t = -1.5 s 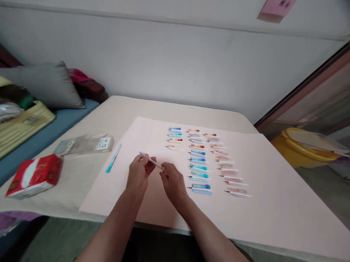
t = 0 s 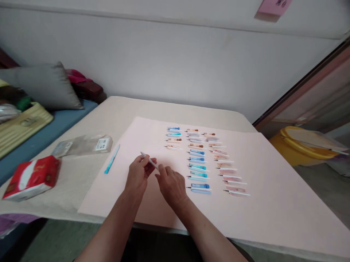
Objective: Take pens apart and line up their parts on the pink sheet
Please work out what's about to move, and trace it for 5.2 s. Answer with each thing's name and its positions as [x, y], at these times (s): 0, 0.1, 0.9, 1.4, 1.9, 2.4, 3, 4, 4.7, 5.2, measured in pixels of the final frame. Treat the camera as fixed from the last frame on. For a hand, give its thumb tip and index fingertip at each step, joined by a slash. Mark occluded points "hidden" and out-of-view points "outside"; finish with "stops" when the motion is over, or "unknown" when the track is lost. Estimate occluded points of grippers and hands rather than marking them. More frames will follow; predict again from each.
pale grey pen: [153, 162] [153, 162] [154, 165] [156, 167] [154, 165] [155, 166] [155, 166] [153, 163] [148, 160] [121, 155]
left hand: [150, 156]/[149, 157] [151, 156]/[150, 158] [151, 156]/[150, 157] [153, 156]/[152, 158] [151, 156]/[151, 158] [152, 156]/[152, 158] [151, 155]/[152, 157] [147, 154]/[147, 157] [151, 158]/[151, 158] [121, 156]/[121, 156]
right hand: [159, 173]/[160, 166] [159, 172]/[157, 171] [159, 173]/[161, 167] [161, 169]/[156, 176] [159, 173]/[157, 177] [161, 169]/[157, 177] [159, 172]/[157, 179] [167, 167]/[160, 163] [158, 173]/[154, 168] [158, 178]/[155, 179]

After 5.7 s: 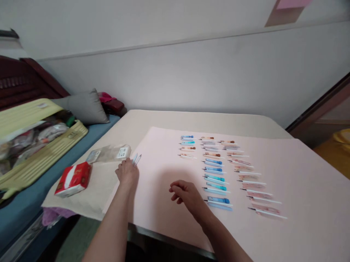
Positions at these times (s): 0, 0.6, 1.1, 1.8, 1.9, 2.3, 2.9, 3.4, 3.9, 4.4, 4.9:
peach pen tip section: [186, 158] [186, 158] [186, 158] [181, 162] [182, 162] [174, 165] [166, 168] [167, 169] [161, 165] [159, 163] [158, 162]
white pen refill: [188, 156] [188, 156] [188, 156] [188, 156] [188, 156] [188, 156] [188, 156] [185, 164] [172, 162] [171, 167] [170, 167]
left hand: [135, 164]/[131, 163] [135, 164]/[133, 163] [165, 163]/[163, 162] [174, 172]/[174, 171] [175, 173]/[174, 172] [173, 171]/[172, 168] [168, 167]/[167, 167] [169, 167]/[167, 167] [161, 163]/[160, 162] stops
right hand: [173, 187]/[170, 188] [175, 184]/[172, 187] [189, 171]/[187, 166] [188, 166]/[188, 164] [187, 167]/[187, 166] [181, 168]/[181, 169] [184, 165]/[188, 161] [193, 166]/[192, 165] [182, 165]/[181, 167] [180, 169]/[180, 171] [179, 169]/[178, 172]

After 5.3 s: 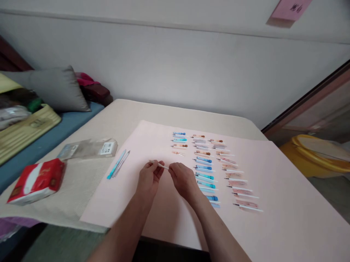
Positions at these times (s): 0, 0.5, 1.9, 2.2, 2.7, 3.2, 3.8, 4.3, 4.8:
peach pen tip section: [156, 163] [158, 166] [151, 165] [146, 163] [140, 160] [142, 160] stops
white pen refill: [164, 167] [164, 168] [160, 167] [155, 164] [149, 161] hidden hidden hidden hidden
peach pen barrel: [178, 153] [178, 153] [176, 158] [168, 164] [168, 163] [162, 165] [164, 165] [163, 166] [160, 167]
left hand: [158, 162]/[156, 162] [163, 164]/[161, 165] [154, 163]/[152, 164] [149, 162]/[147, 161] [143, 158]/[141, 159] [145, 158]/[144, 160] stops
right hand: [171, 170]/[170, 172] [170, 170]/[168, 173] [178, 164]/[178, 163] [177, 166]/[174, 166] [176, 166]/[172, 165] [171, 167]/[169, 167] [171, 167]/[169, 167] [170, 167]/[168, 171] [164, 170]/[164, 169]

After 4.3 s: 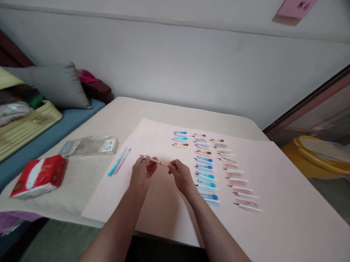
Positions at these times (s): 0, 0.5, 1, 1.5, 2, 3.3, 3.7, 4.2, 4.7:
right hand: [171, 165]/[169, 169] [165, 168]/[165, 167] [169, 166]/[167, 166] [166, 169]/[166, 166] [167, 166]/[166, 175] [167, 168]/[165, 168] [165, 169]/[164, 169] [165, 168]/[162, 174] [165, 168]/[162, 174]

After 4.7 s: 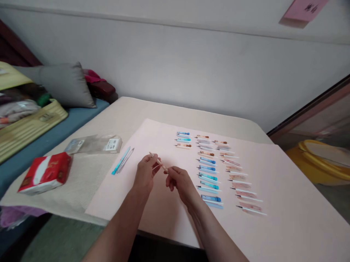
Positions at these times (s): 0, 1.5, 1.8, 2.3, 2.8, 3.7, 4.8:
peach pen tip section: [154, 156] [155, 157] [153, 157] [152, 157] [151, 155] hidden [133, 154]
peach pen barrel: [165, 169] [164, 169] [167, 171] [165, 168] [163, 171] hidden [124, 168]
right hand: [169, 168]/[165, 174] [168, 168]/[165, 174] [173, 165]/[165, 167] [169, 171]/[167, 166] [167, 178]/[163, 168] [168, 178]/[165, 173] [170, 177]/[167, 174]

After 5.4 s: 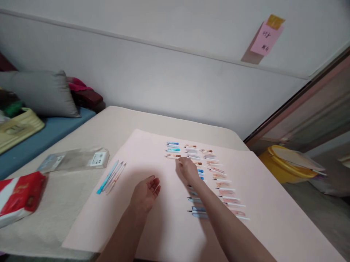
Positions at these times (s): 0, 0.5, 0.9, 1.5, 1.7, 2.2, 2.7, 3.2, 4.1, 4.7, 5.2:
orange pen tip section: [172, 159] [171, 164] [166, 172] [160, 178] [158, 177] [151, 172] [148, 171] [150, 171] [155, 174] [156, 175] [151, 173]
white pen refill: [172, 156] [172, 156] [172, 156] [172, 156] [172, 158] [169, 164] [169, 178] [167, 179] [163, 179] [163, 180] [160, 177]
left hand: [155, 177]/[154, 177] [157, 177]/[154, 177] [161, 179]/[159, 178] [157, 174]/[156, 174] [155, 174]/[154, 174] [149, 168]/[149, 166] [145, 168]/[145, 167] [147, 167]/[147, 165] [157, 171]/[158, 172] [157, 173]/[157, 174] [152, 171]/[151, 172]
right hand: [182, 163]/[179, 162] [178, 163]/[176, 161] [172, 174]/[172, 175] [184, 161]/[182, 159] [183, 162]/[181, 160] [178, 167]/[177, 168] [182, 182]/[180, 185] [180, 182]/[178, 187] [168, 182]/[165, 182] [166, 181]/[168, 184] [178, 156]/[177, 155]

